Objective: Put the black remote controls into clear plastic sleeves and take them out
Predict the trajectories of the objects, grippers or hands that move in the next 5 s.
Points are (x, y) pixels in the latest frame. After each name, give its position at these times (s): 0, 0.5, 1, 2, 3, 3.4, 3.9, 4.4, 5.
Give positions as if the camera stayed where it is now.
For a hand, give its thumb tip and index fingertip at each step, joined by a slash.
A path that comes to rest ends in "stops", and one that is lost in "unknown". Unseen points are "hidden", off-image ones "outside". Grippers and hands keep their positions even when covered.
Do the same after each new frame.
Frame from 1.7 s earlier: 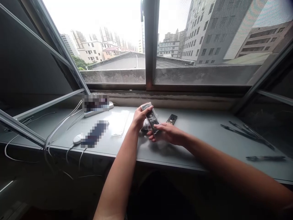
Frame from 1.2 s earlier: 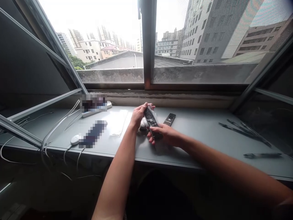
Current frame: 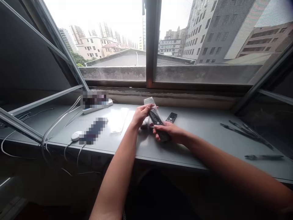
black remote control: (158, 124) (159, 125) (160, 123) (173, 119) (168, 142) (168, 133) (168, 134) (169, 133) (169, 122)
clear plastic sleeve: (154, 114) (153, 111) (152, 109) (141, 104) (149, 123) (150, 112) (120, 114) (122, 120) (121, 121)
left hand: (153, 104)/(156, 107) (154, 104)/(156, 108) (154, 105)/(156, 109) (139, 102)/(141, 99) (142, 105)/(147, 103) (150, 105)/(153, 104) (123, 110)/(119, 104) (124, 111)/(119, 109) (136, 111)/(131, 109)
right hand: (155, 126)/(153, 127) (155, 125)/(154, 126) (156, 123)/(154, 124) (166, 110)/(161, 108) (161, 148)/(150, 145) (161, 136)/(151, 132) (162, 137)/(152, 135) (162, 137)/(152, 134) (163, 112)/(158, 116)

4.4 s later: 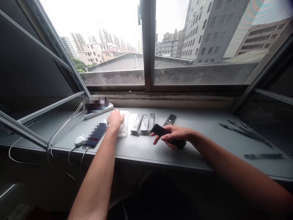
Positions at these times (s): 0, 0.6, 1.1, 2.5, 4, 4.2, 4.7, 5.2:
black remote control: (168, 136) (168, 124) (169, 115) (166, 115) (164, 111) (167, 112) (164, 116) (166, 112)
left hand: (125, 115)/(119, 113) (136, 114)/(131, 113) (166, 103)/(165, 103) (153, 108)/(155, 113) stops
right hand: (162, 140)/(152, 136) (162, 115)/(157, 118) (170, 106)/(161, 113) (167, 111)/(161, 112) (163, 116)/(163, 113) (168, 112)/(164, 112) stops

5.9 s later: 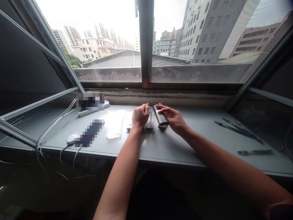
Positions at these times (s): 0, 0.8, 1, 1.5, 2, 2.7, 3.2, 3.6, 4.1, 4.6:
black remote control: hidden (161, 112) (158, 114) (155, 114) (156, 118) stops
black remote control: (162, 126) (162, 126) (162, 126) (162, 126) (162, 126) (162, 118) (163, 119) (163, 119) (163, 119) (164, 116)
left hand: (148, 105)/(150, 110) (153, 104)/(155, 105) (157, 108)/(152, 101) (151, 109)/(154, 110) (155, 114)/(156, 115) (156, 118)/(159, 119) (156, 118)/(159, 119) (156, 118)/(159, 119) (156, 116)/(158, 117) (142, 113)/(142, 114)
right hand: (160, 116)/(159, 113) (160, 111)/(158, 108) (157, 116)/(157, 106) (155, 125)/(154, 113) (158, 127)/(155, 120) (157, 128)/(155, 118) (158, 130)/(156, 120) (158, 131)/(156, 120) (158, 131)/(157, 120) (158, 120)/(158, 120)

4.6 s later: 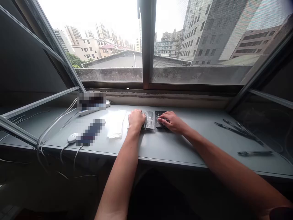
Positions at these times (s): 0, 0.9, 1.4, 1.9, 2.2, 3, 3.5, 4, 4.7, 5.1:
black remote control: (150, 120) (150, 120) (151, 117) (151, 109) (153, 110) (154, 120) (156, 120) (158, 123) (162, 126) (163, 126)
clear plastic sleeve: (150, 120) (150, 120) (151, 117) (150, 109) (153, 110) (154, 120) (155, 118) (155, 115) (154, 111) (153, 110)
left hand: (143, 114)/(142, 114) (146, 114)/(144, 113) (145, 105)/(146, 109) (152, 103)/(144, 99) (157, 106)/(153, 107) (147, 102)/(151, 106) (149, 103)/(151, 108) (151, 104)/(151, 111) (156, 107)/(156, 115) (156, 107)/(157, 114)
right hand: (159, 120)/(158, 120) (153, 132)/(154, 131) (156, 121)/(157, 122) (158, 118)/(161, 118) (157, 115)/(154, 114) (153, 126)/(153, 126) (153, 125)/(154, 126) (153, 124)/(154, 125) (154, 122)/(154, 124) (154, 121)/(155, 122)

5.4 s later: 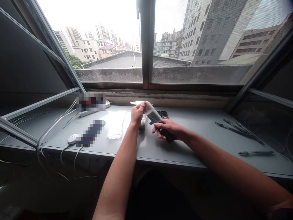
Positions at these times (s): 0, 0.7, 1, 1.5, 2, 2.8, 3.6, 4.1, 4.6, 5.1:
black remote control: (161, 126) (167, 123) (166, 126) (165, 131) (165, 131) (164, 143) (164, 139) stops
clear plastic sleeve: (147, 109) (147, 116) (148, 117) (150, 110) (145, 110) (148, 121) (148, 116) (119, 120) (118, 125) (121, 124)
left hand: (146, 102)/(148, 104) (146, 103)/(149, 105) (151, 104)/(153, 107) (154, 107)/(155, 105) (146, 105)/(150, 103) (143, 104)/(148, 102) (147, 106)/(149, 104) (125, 112)/(117, 104) (123, 113)/(113, 107) (130, 117)/(121, 108)
right hand: (153, 125)/(152, 125) (160, 120)/(155, 117) (159, 125)/(153, 122) (158, 133)/(150, 127) (157, 134)/(150, 129) (161, 152)/(149, 147) (162, 148)/(149, 141) (163, 149)/(151, 145) stops

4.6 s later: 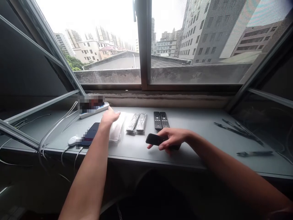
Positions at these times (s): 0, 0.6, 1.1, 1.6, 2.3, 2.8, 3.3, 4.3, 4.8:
black remote control: (163, 142) (163, 141) (163, 142) (163, 142) (163, 143) (162, 136) (167, 117) (162, 116) (159, 116)
clear plastic sleeve: (117, 126) (120, 126) (121, 124) (122, 124) (116, 127) (114, 131) stops
left hand: (123, 114)/(112, 109) (129, 118)/(120, 109) (127, 117)/(124, 113) (129, 115)/(127, 113) (124, 127)/(118, 114) (132, 115)/(126, 111) (155, 101)/(158, 102) (147, 111)/(149, 112) (148, 111)/(149, 113)
right hand: (161, 150)/(150, 148) (160, 150)/(150, 148) (161, 152)/(151, 149) (161, 152)/(153, 151) (162, 153)/(152, 152) (154, 131)/(150, 137) (166, 113)/(158, 112) (163, 112)/(157, 112) (160, 119)/(157, 112)

